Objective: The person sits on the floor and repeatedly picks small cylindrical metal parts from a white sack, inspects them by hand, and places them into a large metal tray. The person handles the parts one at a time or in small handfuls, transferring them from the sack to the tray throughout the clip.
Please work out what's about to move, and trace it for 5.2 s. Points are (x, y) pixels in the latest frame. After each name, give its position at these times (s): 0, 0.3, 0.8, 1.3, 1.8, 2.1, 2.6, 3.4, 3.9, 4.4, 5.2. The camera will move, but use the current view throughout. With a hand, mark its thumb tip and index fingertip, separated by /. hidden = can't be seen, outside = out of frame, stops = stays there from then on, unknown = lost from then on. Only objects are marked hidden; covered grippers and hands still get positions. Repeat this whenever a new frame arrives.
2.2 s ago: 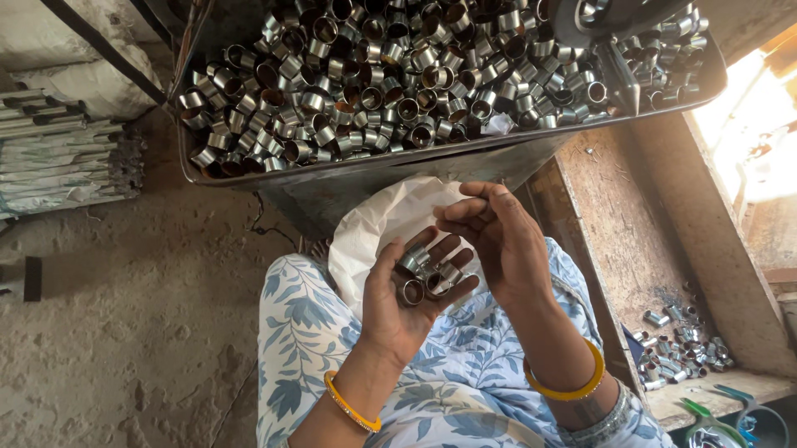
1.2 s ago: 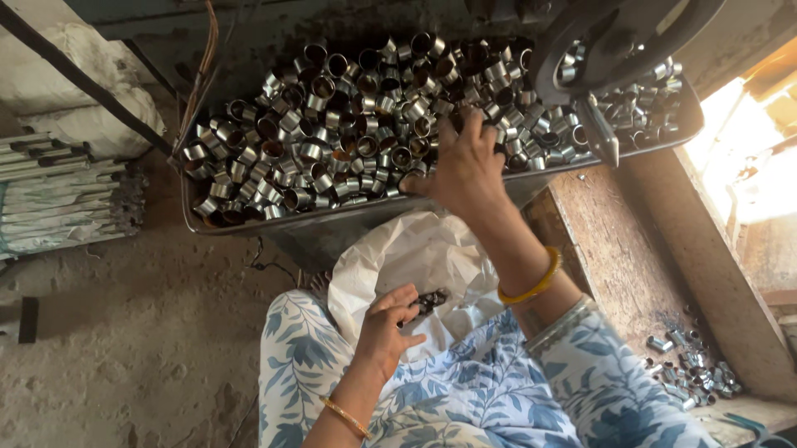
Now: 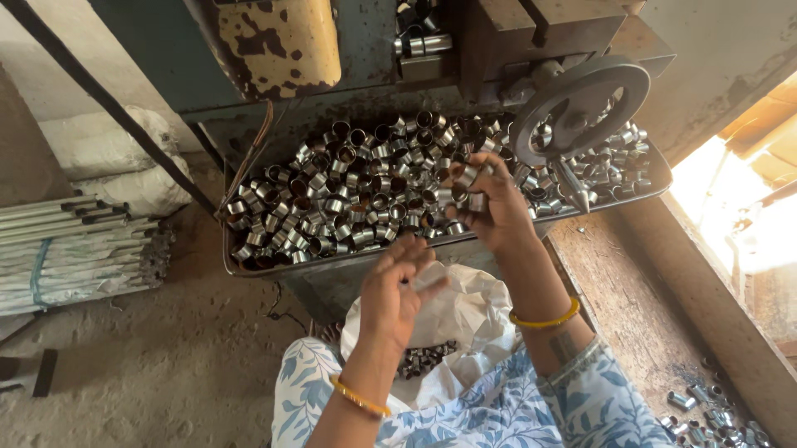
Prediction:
handful of shiny metal sleeves: (467, 193) (429, 247) (480, 293) (478, 319) (487, 331) (505, 332) (473, 331) (454, 354) (472, 353) (477, 356) (446, 338)
handful of shiny metal sleeves: hidden hidden (428, 313) (438, 344) (436, 340) (427, 341) (410, 314) hidden hidden hidden hidden
handful of shiny metal sleeves: hidden hidden hidden hidden hidden hidden hidden hidden (348, 140) (361, 134) (432, 307)
left hand: (413, 272)/(412, 237) (413, 235)/(424, 218) (411, 302)/(430, 289) (429, 323)/(446, 319) (434, 332)/(439, 326) (418, 317)/(419, 315) (413, 320)/(411, 323) (441, 295)/(428, 275) (403, 159)/(360, 127) (394, 170)/(377, 133) (422, 273)/(434, 287)
right hand: (471, 183)/(477, 158) (434, 237)/(436, 206) (477, 293)/(468, 264) (447, 312)/(461, 307) (473, 287)/(467, 306) (508, 290)/(493, 307) (500, 295)/(455, 301) (440, 324)/(441, 339) (460, 323)/(452, 338) (465, 327)/(456, 340) (472, 305)/(440, 318)

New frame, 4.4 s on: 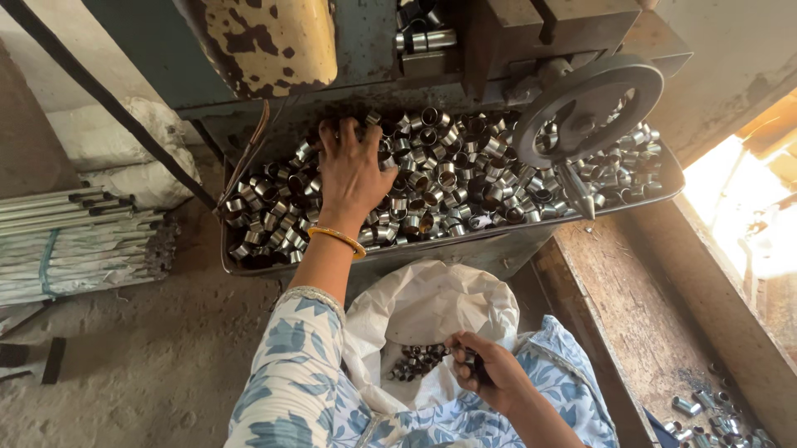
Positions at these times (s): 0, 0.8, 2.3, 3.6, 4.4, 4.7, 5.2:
handful of shiny metal sleeves: (473, 362) (441, 345) hidden hidden hidden hidden hidden
handful of shiny metal sleeves: (357, 134) (427, 315) hidden hidden hidden hidden hidden
handful of shiny metal sleeves: hidden hidden (321, 158) (433, 285) (430, 334) (436, 354) (450, 354)
left hand: (391, 172)/(374, 133) (417, 280)/(430, 294) (386, 186)/(340, 144) (436, 271)/(435, 263) (403, 297)/(407, 296) (430, 327)/(426, 320) (394, 312)/(395, 313)
right hand: (462, 333)/(453, 345) (468, 311)/(436, 324) (478, 308)/(453, 314) (461, 274)/(427, 282) (460, 325)/(434, 318) (440, 346)/(426, 331) (461, 345)/(444, 329)

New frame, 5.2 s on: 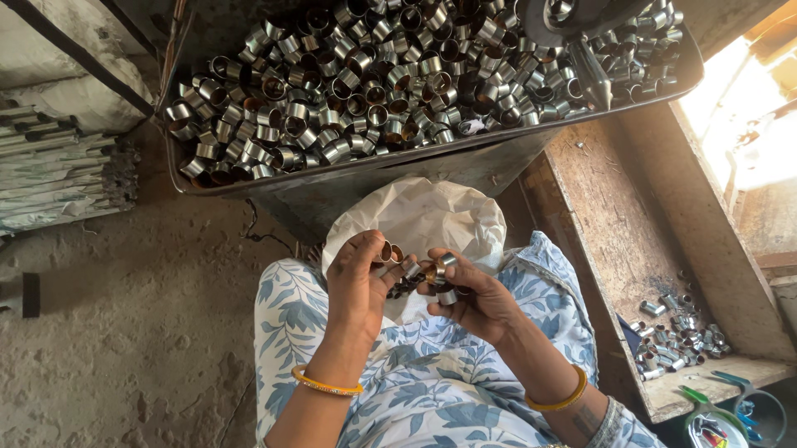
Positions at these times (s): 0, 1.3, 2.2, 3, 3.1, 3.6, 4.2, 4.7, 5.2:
handful of shiny metal sleeves: (438, 279) (439, 265) (441, 282) (459, 260) (472, 245) (464, 252) (496, 268) (505, 262) (495, 267)
handful of shiny metal sleeves: hidden hidden (280, 109) (401, 239) (409, 255) (413, 269) hidden hidden hidden
left hand: (378, 237)/(380, 238) (454, 300)/(446, 264) (293, 141)/(290, 96) (379, 248)/(401, 211) (386, 266)/(408, 228) (412, 257)/(413, 245) (398, 196)/(394, 190) (325, 79)/(275, 43) (266, 58)/(249, 49)
right hand: (450, 269)/(432, 254) (454, 250)/(428, 260) (449, 253)/(429, 265) (463, 225)/(445, 225) (451, 238)/(447, 223) (448, 247)/(442, 224) (504, 230)/(478, 242) (515, 231)/(484, 244) (503, 237)/(474, 250)

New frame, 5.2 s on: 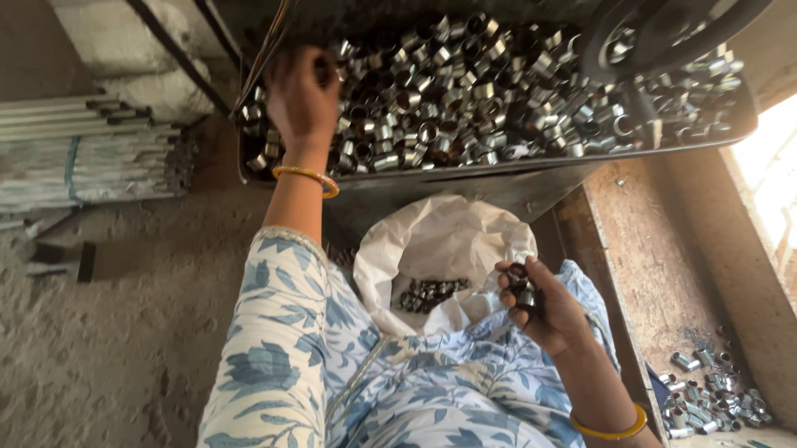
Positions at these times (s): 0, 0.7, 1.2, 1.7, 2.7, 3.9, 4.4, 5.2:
handful of shiny metal sleeves: (522, 287) (495, 267) (499, 274) (506, 289) (460, 292) (477, 299) (484, 274) (496, 279)
handful of shiny metal sleeves: (321, 71) (368, 104) (421, 250) (412, 258) hidden hidden hidden hidden
handful of shiny metal sleeves: hidden hidden hidden hidden hidden (364, 47) (371, 104) (422, 231)
left hand: (329, 69)/(316, 59) (355, 90)/(361, 87) (407, 241)/(424, 232) (415, 251)/(424, 250) (452, 289)/(454, 269) (375, 67)/(359, 25) (356, 93)/(366, 76) (393, 218)/(419, 207)
right hand: (533, 258)/(502, 269) (505, 243)/(478, 242) (508, 251)/(485, 252) (511, 267)/(490, 268) (462, 284)/(448, 270) (486, 292)/(473, 278) (493, 266)/(477, 249) (508, 270)/(491, 255)

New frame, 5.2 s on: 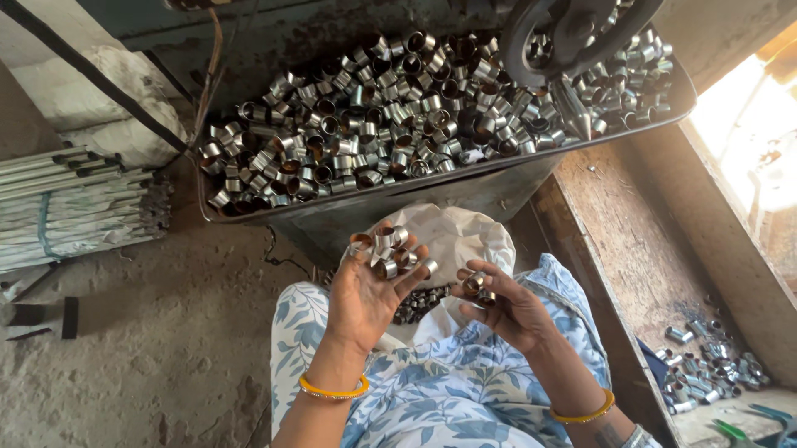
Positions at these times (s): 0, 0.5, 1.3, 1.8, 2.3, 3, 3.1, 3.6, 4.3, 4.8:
handful of shiny metal sleeves: (478, 289) (474, 301) (465, 310) (453, 312) (444, 297) hidden hidden hidden hidden hidden
handful of shiny metal sleeves: (392, 253) (409, 264) (429, 284) hidden hidden hidden hidden hidden hidden hidden
left hand: (361, 244)/(388, 229) (394, 256)/(404, 242) (430, 282)/(431, 264) (443, 303)/(440, 277) (397, 268)/(408, 250) (331, 252)/(332, 239) (311, 226)/(304, 213) (341, 168)/(293, 128) (275, 176)/(275, 158) (399, 225)/(387, 216)
right hand: (488, 278)/(472, 266) (479, 285)/(464, 278) (474, 288)/(453, 292) (464, 290)/(444, 300) (466, 274)/(435, 271) (463, 264)/(463, 249) (477, 258)/(476, 241) (488, 256)/(481, 247) (502, 265)/(494, 258) (487, 260)/(464, 260)

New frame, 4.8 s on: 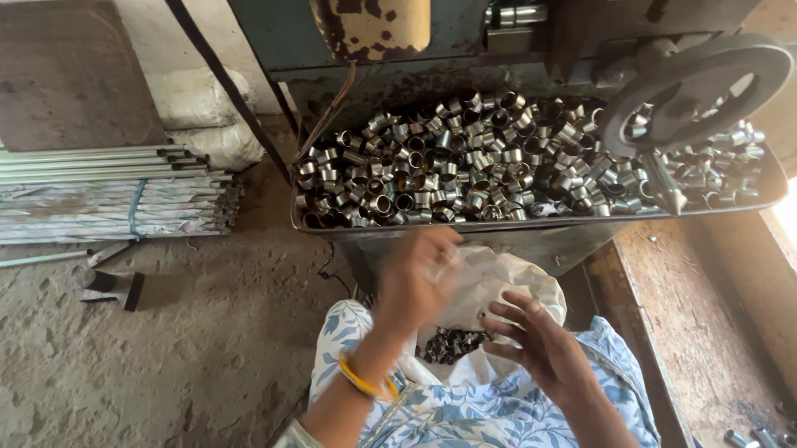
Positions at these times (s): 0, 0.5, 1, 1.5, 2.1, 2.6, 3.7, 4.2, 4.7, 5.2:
handful of shiny metal sleeves: hidden hidden hidden hidden hidden (434, 104) (465, 289) (467, 333) (465, 338) (446, 331)
handful of shiny metal sleeves: hidden hidden hidden hidden hidden (508, 117) (485, 306) (507, 339) (511, 363) (527, 362)
left hand: (458, 258)/(450, 249) (382, 172)/(358, 149) (491, 139)/(472, 92) (477, 124)/(466, 92) (479, 116)/(469, 98) (461, 107)/(452, 102) (493, 280)/(476, 273) (463, 299)/(474, 302) (454, 316)/(466, 311) (447, 305)/(444, 311)
right hand: (533, 306)/(507, 301) (751, 338)/(700, 324) (478, 214)/(505, 149) (465, 156)/(490, 91) (472, 143)/(499, 107) (481, 129)/(497, 111) (488, 265)/(474, 267) (508, 306)/(488, 310) (514, 329)/(492, 332) (533, 335)/(516, 339)

